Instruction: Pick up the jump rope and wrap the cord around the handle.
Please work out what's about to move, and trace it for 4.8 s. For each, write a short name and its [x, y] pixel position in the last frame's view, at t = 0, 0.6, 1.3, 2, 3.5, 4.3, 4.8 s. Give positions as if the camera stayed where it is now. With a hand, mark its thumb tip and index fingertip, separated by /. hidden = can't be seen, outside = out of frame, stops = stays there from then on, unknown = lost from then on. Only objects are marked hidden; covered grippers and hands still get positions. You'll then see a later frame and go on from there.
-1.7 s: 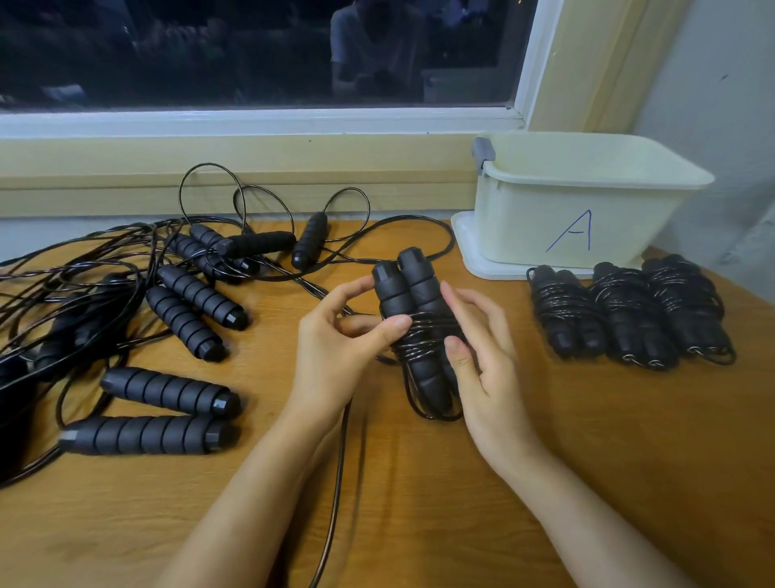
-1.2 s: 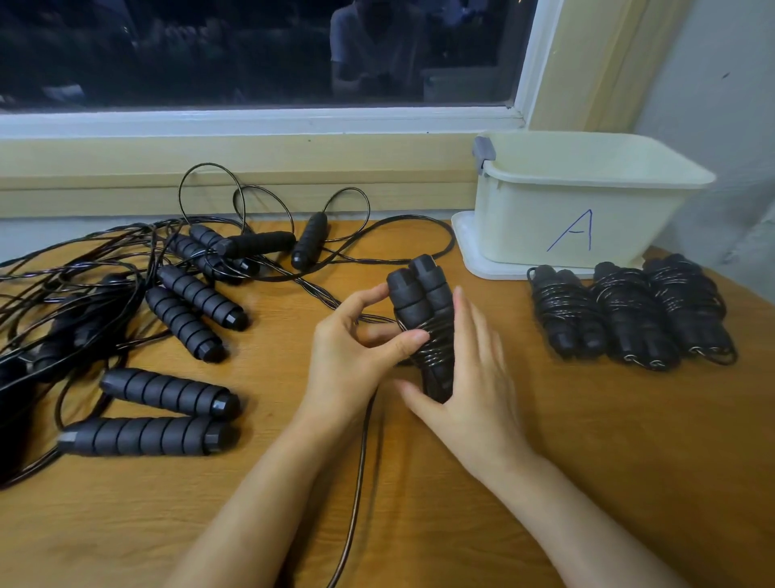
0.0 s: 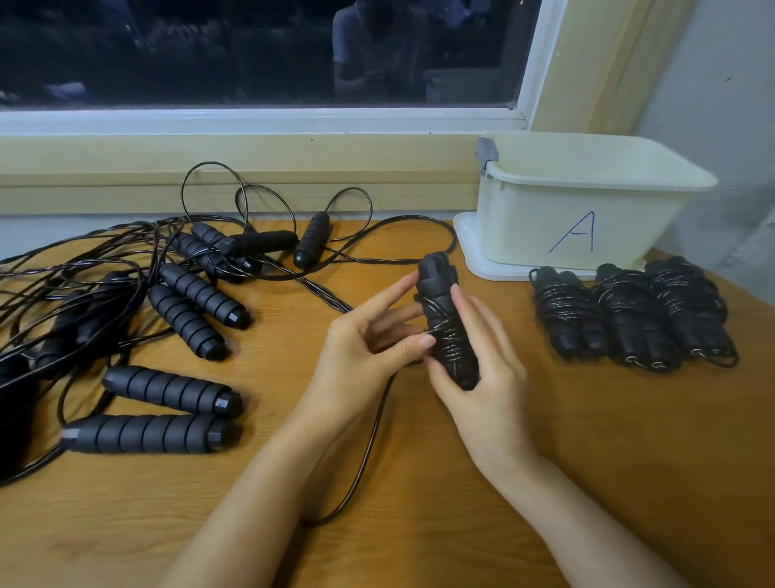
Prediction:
black jump rope: [447, 325] [434, 330] [458, 311] [428, 326] [442, 325] [426, 344] [447, 331]
left hand: [423, 345]/[407, 271] [412, 338]/[395, 275] [418, 336]/[414, 278] [392, 312]/[392, 277] [412, 329]/[401, 265] [426, 334]/[406, 267] [434, 350]/[405, 270]
right hand: [427, 353]/[455, 287] [419, 354]/[447, 286] [447, 345]/[466, 275] [425, 341]/[456, 272] [416, 355]/[455, 272] [402, 371]/[435, 277] [430, 352]/[455, 277]

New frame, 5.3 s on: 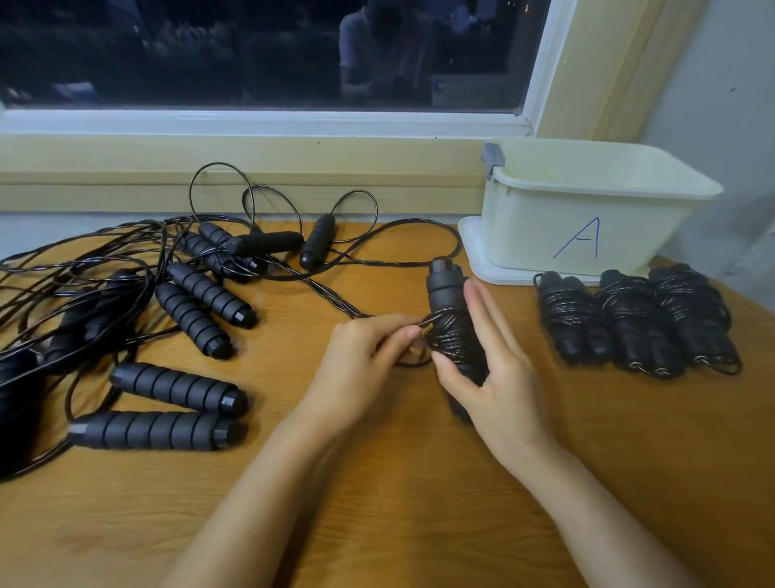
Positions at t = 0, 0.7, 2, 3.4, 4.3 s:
black jump rope: [454, 333] [423, 330] [445, 331] [408, 352] [437, 333]
left hand: [415, 328]/[432, 319] [409, 323]/[385, 273] [446, 352]/[419, 273] [373, 291]/[391, 312] [397, 282]/[390, 275]
right hand: [432, 352]/[468, 278] [440, 344]/[446, 284] [427, 364]/[456, 283] [409, 385]/[420, 308] [422, 370]/[452, 291]

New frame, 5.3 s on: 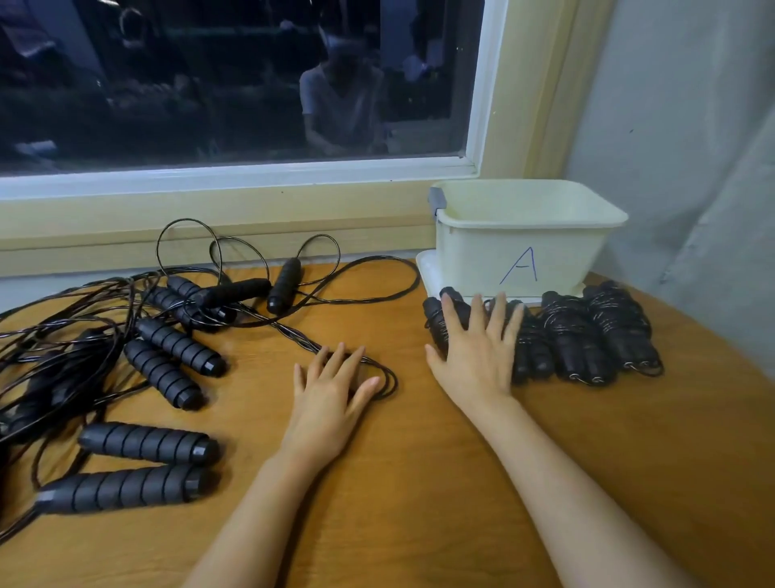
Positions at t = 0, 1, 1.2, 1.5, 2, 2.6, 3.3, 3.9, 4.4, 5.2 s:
black jump rope: [448, 325] [495, 332] stops
black jump rope: [285, 286] [285, 286] [285, 286] [285, 286] [251, 260] [328, 400] [331, 479] [353, 443] [341, 472] [342, 471]
left hand: [376, 377]/[363, 341] [343, 371]/[348, 353] [318, 371]/[323, 350] [237, 299]/[236, 280] [209, 261]/[208, 268] [319, 425]/[335, 423] [282, 538]/[315, 465] [314, 486]/[342, 417] [310, 531]/[327, 443] [314, 524]/[324, 461]
right hand: [428, 342]/[449, 293] [412, 377]/[406, 342] [371, 371]/[356, 348] [298, 308]/[298, 286] [272, 268]/[285, 252] [338, 446]/[351, 413] [427, 447]/[367, 408] [469, 435]/[477, 417] [395, 498]/[399, 471] [414, 467]/[421, 470]

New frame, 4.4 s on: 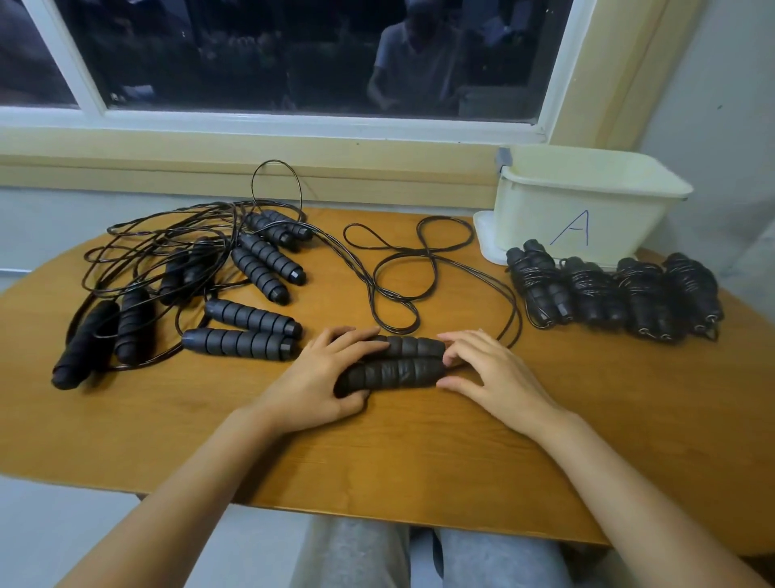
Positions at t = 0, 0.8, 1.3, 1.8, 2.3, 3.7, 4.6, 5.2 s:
black jump rope: [394, 363] [394, 364] [396, 362] [393, 356] [405, 331] [406, 333] [411, 315] [387, 302]
left hand: [369, 392]/[387, 337] [374, 384]/[383, 349] [367, 381]/[388, 345] [365, 376]/[382, 341] [386, 350]/[396, 313] [388, 349]/[400, 312] [380, 337]/[382, 281] [364, 353]/[339, 287]
right hand: [435, 383]/[441, 367] [452, 371]/[458, 371] [453, 369]/[459, 369] [482, 357]/[470, 342] [468, 374]/[473, 369] [433, 401]/[429, 392] [479, 340]/[487, 358] [403, 290]/[411, 327]

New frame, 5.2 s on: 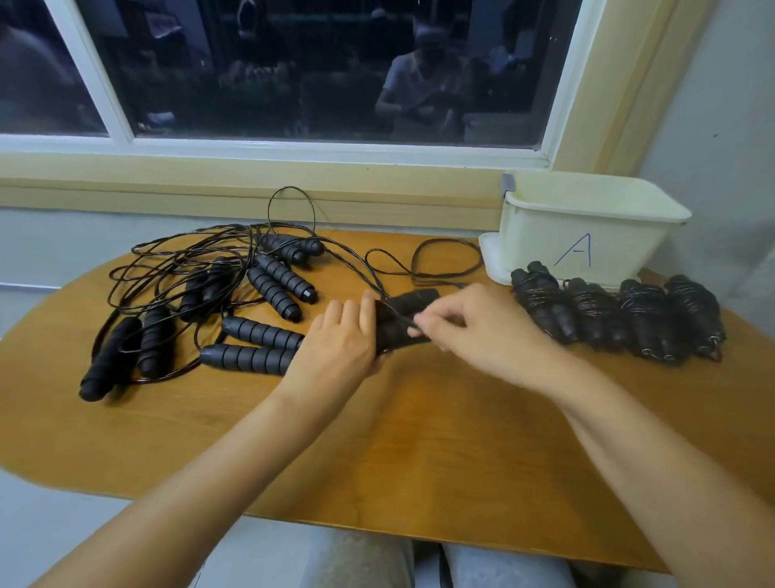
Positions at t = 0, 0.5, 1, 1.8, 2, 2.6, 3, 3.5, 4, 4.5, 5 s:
black jump rope: [395, 321] [429, 311] [443, 333] [399, 324] [435, 377] [382, 311] [386, 296] [380, 307] [407, 359] [397, 326] [389, 309]
left hand: [373, 370]/[350, 307] [414, 338]/[396, 279] [456, 363]/[414, 321] [395, 351]/[375, 288] [429, 392]/[418, 312] [404, 347]/[349, 302] [409, 331]/[360, 278] [385, 331]/[358, 284] [406, 367]/[390, 314] [390, 351]/[365, 308] [410, 345]/[362, 294]
right hand: [410, 311]/[418, 346] [419, 352]/[412, 335] [423, 362]/[419, 369] [463, 365]/[484, 383] [445, 319]/[464, 332] [413, 348]/[402, 372] [413, 378]/[408, 371] [451, 403]/[457, 401] [478, 336]/[490, 358] [422, 270]/[429, 305] [416, 352]/[412, 347]

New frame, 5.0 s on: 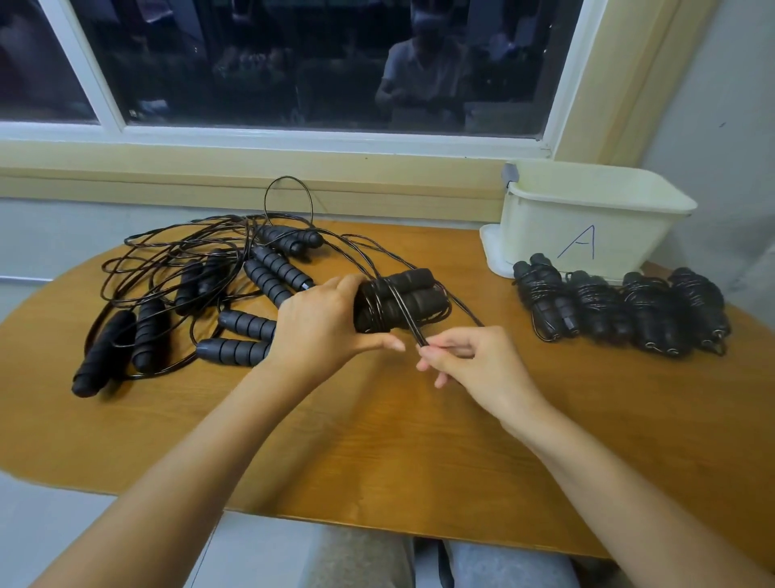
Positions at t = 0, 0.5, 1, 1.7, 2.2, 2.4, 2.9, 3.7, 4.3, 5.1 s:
black jump rope: [391, 302] [413, 303] [413, 306] [463, 282] [448, 273] [444, 280] [458, 284] [496, 340] [481, 302] [462, 291]
left hand: [414, 340]/[363, 286] [433, 324]/[399, 304] [371, 241]/[403, 293] [439, 300]/[450, 268] [438, 298]/[430, 272] [440, 302]/[428, 278] [448, 301]/[442, 295] [442, 348]/[436, 359] [477, 323]/[454, 295] [452, 278]/[452, 277]
right hand: [419, 346]/[415, 341] [407, 328]/[437, 308] [420, 326]/[422, 276] [478, 277]/[460, 284] [450, 296]/[466, 256] [430, 313]/[464, 259] [456, 314]/[467, 273] [500, 383]/[506, 341] [478, 342]/[496, 301] [462, 310]/[469, 278]

